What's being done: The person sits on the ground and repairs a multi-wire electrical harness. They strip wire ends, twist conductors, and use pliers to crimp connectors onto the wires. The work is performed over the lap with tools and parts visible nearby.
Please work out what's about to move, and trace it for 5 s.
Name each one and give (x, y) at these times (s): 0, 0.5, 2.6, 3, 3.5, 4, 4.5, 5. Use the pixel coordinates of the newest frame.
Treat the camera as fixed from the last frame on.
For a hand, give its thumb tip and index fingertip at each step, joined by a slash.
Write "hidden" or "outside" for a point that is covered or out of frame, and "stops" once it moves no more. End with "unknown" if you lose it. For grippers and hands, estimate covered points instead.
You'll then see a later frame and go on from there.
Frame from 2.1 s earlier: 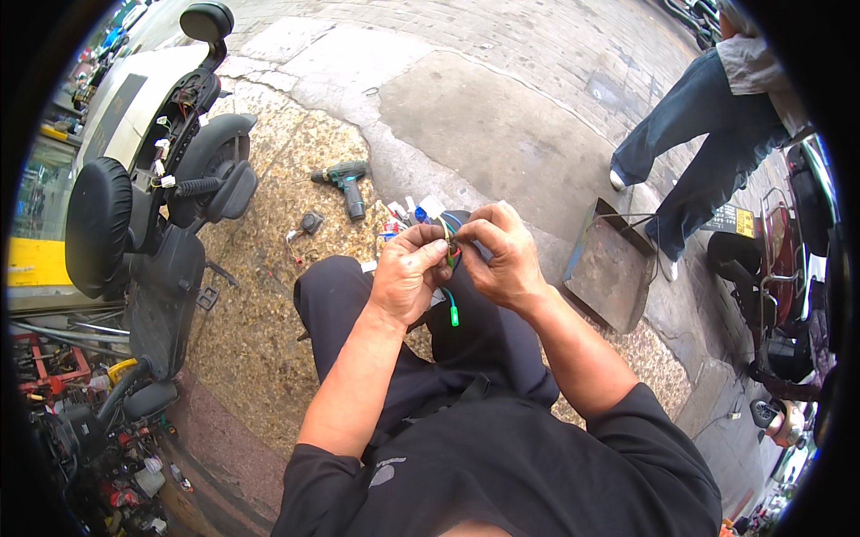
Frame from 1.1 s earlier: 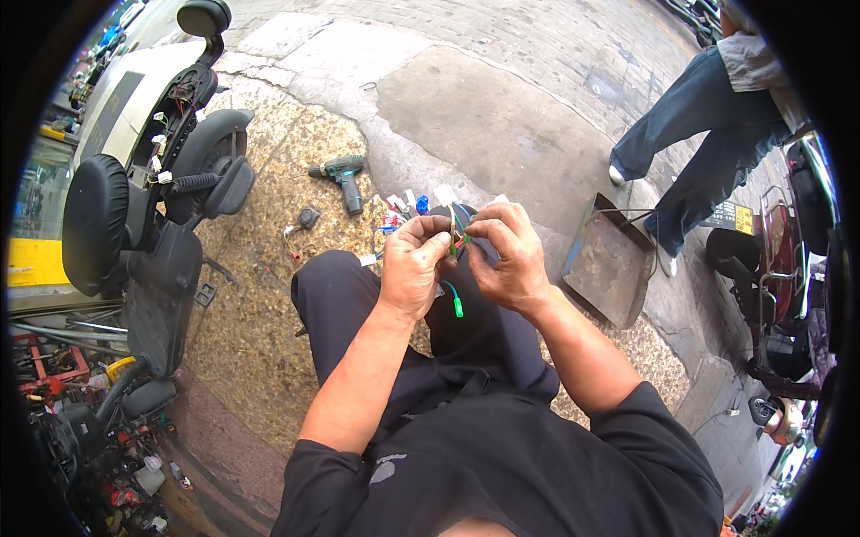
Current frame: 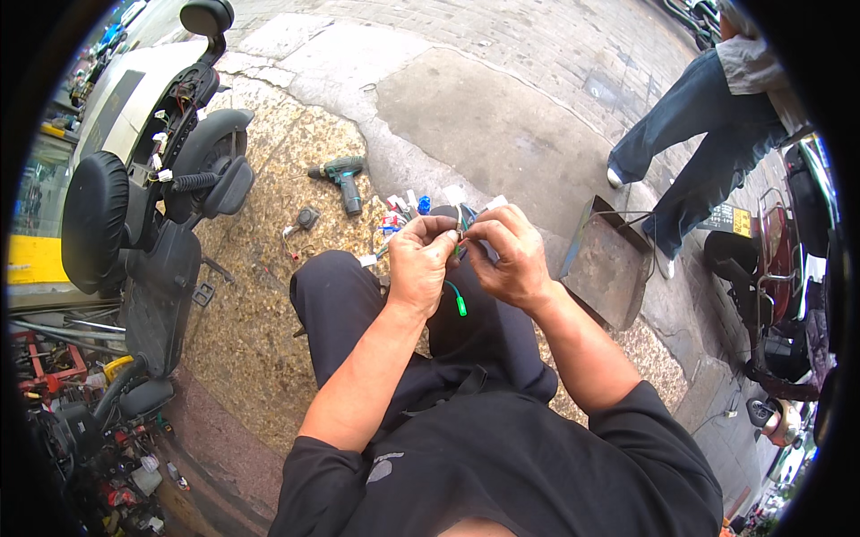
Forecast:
left hand: (453, 231)/(453, 223) (453, 234)/(461, 226) (437, 225)/(434, 218) (444, 224)/(440, 218) (452, 226)/(451, 223) stops
right hand: (474, 241)/(473, 235) (474, 242)/(476, 236) (472, 238)/(468, 225) (469, 231)/(461, 225) (470, 231)/(471, 226) (475, 237)/(469, 233) (472, 241)/(474, 233) (459, 229)/(464, 225)

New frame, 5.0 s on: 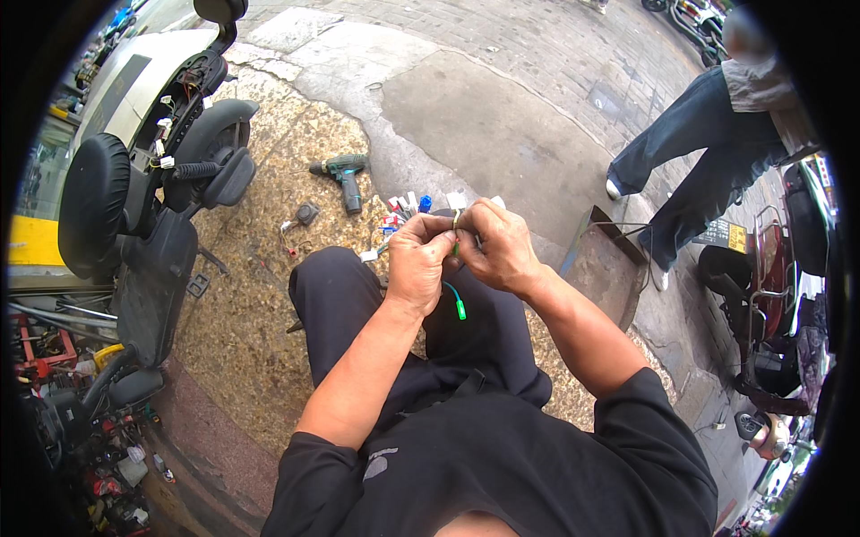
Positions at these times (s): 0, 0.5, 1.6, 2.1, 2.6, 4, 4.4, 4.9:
multicolored wiring harness with connectors: (433, 226) (434, 226) (327, 225) (330, 221) (356, 179) (457, 237) (464, 232) (465, 230)
yellow-handled pliers: hidden hidden (401, 290) (399, 293) (472, 187) (577, 224) (544, 254) (541, 251)
left hand: (452, 232)/(452, 225) (453, 232)/(454, 226) (311, 239)/(312, 223) (320, 234)/(320, 223) (346, 196)/(342, 181) (458, 246)/(465, 233) (474, 242)/(476, 229) (480, 243)/(483, 229)
right hand: (462, 232)/(467, 229) (462, 233)/(468, 232) (439, 300)/(423, 297) (427, 293)/(421, 289) (477, 221)/(476, 212) (558, 270)/(552, 252) (593, 278)/(579, 255) (594, 271)/(582, 253)

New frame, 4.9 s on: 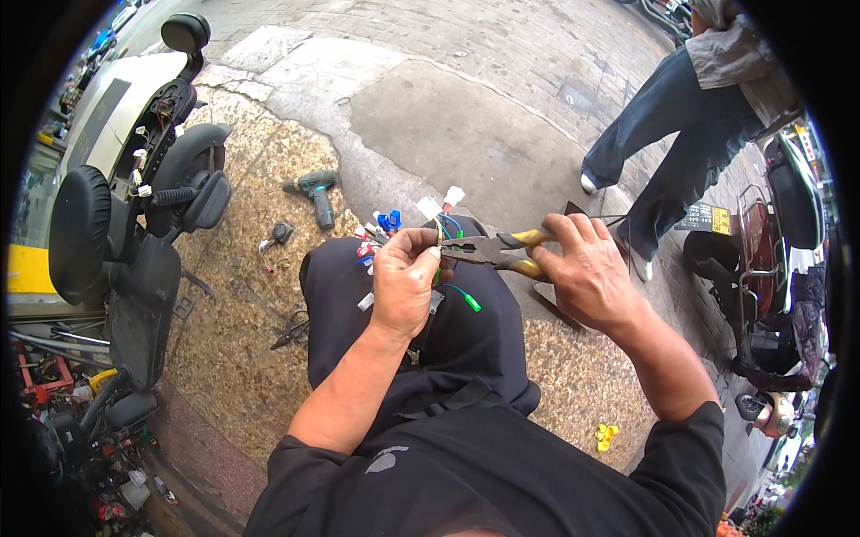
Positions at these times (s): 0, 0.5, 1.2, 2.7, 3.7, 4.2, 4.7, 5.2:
yellow-handled pliers: (499, 251) (501, 253) (508, 268) (498, 239) (503, 220) (437, 202) (440, 195) (440, 192)
left hand: (435, 249)/(437, 235) (439, 249)/(440, 237) (443, 251)/(446, 241) (438, 242)/(438, 232) (453, 247)/(444, 230) (461, 254)/(457, 246) (458, 253)/(455, 252) (457, 251)/(450, 243)
right hand: (556, 267)/(541, 250) (558, 271)/(548, 263) (568, 296)/(544, 283) (545, 249)/(547, 243) (533, 265)/(514, 246) (469, 245)/(456, 228) (463, 247)/(460, 233) (464, 243)/(463, 227)

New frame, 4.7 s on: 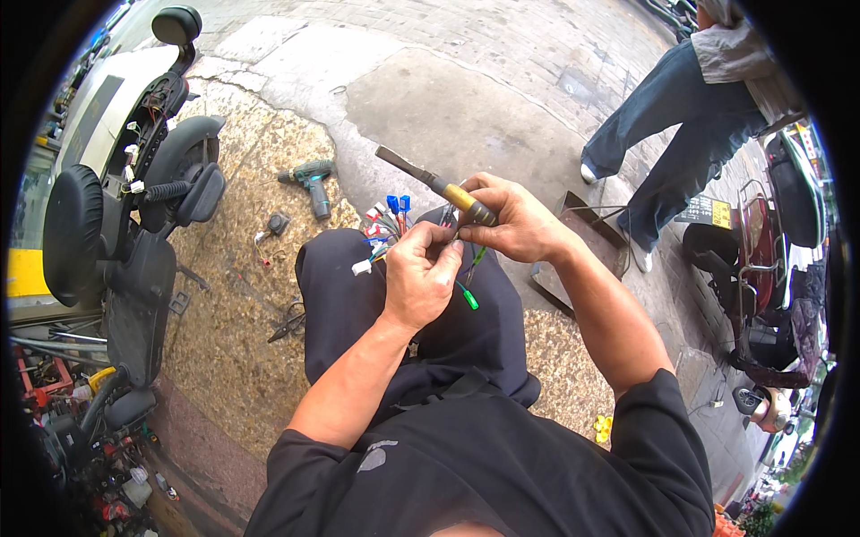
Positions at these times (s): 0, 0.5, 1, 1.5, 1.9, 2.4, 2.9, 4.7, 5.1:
yellow-handled pliers: (439, 185) (439, 182) (442, 178) (442, 176) (441, 178) (449, 173) (491, 252) (491, 255) (497, 243)
left hand: (457, 244)/(455, 244) (456, 243)/(450, 235) (447, 236)/(445, 228) (446, 237)/(448, 228) (448, 238)/(444, 238) (446, 235)/(446, 237) (427, 228)/(425, 221) (448, 227)/(445, 219) (449, 228)/(445, 222)
right hand: (462, 239)/(460, 224) (463, 234)/(462, 218) (461, 234)/(463, 221) (461, 231)/(464, 218) (462, 233)/(462, 220) (466, 227)/(465, 213) (504, 309)/(495, 292) (522, 295)/(520, 279) (534, 283)/(528, 262)

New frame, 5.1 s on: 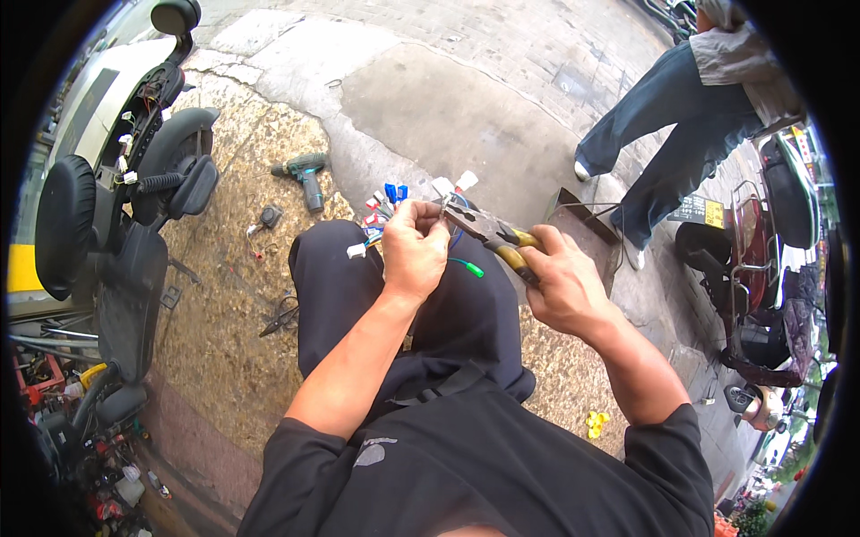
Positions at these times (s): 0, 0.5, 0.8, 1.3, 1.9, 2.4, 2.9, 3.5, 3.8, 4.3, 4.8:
yellow-handled pliers: (493, 235) (489, 246) (490, 248) (487, 251) (485, 251) (483, 250) (480, 250) (482, 251) (485, 252) (491, 256) (489, 258)
right hand: (530, 275)/(524, 255) (511, 298)/(495, 277) (511, 299)/(497, 281) (506, 303)/(492, 284) (502, 305)/(490, 286) (499, 304)/(487, 285) (497, 302)/(480, 278) (503, 296)/(485, 277) (506, 293)/(487, 278) (509, 312)/(494, 293) (514, 310)/(500, 296)

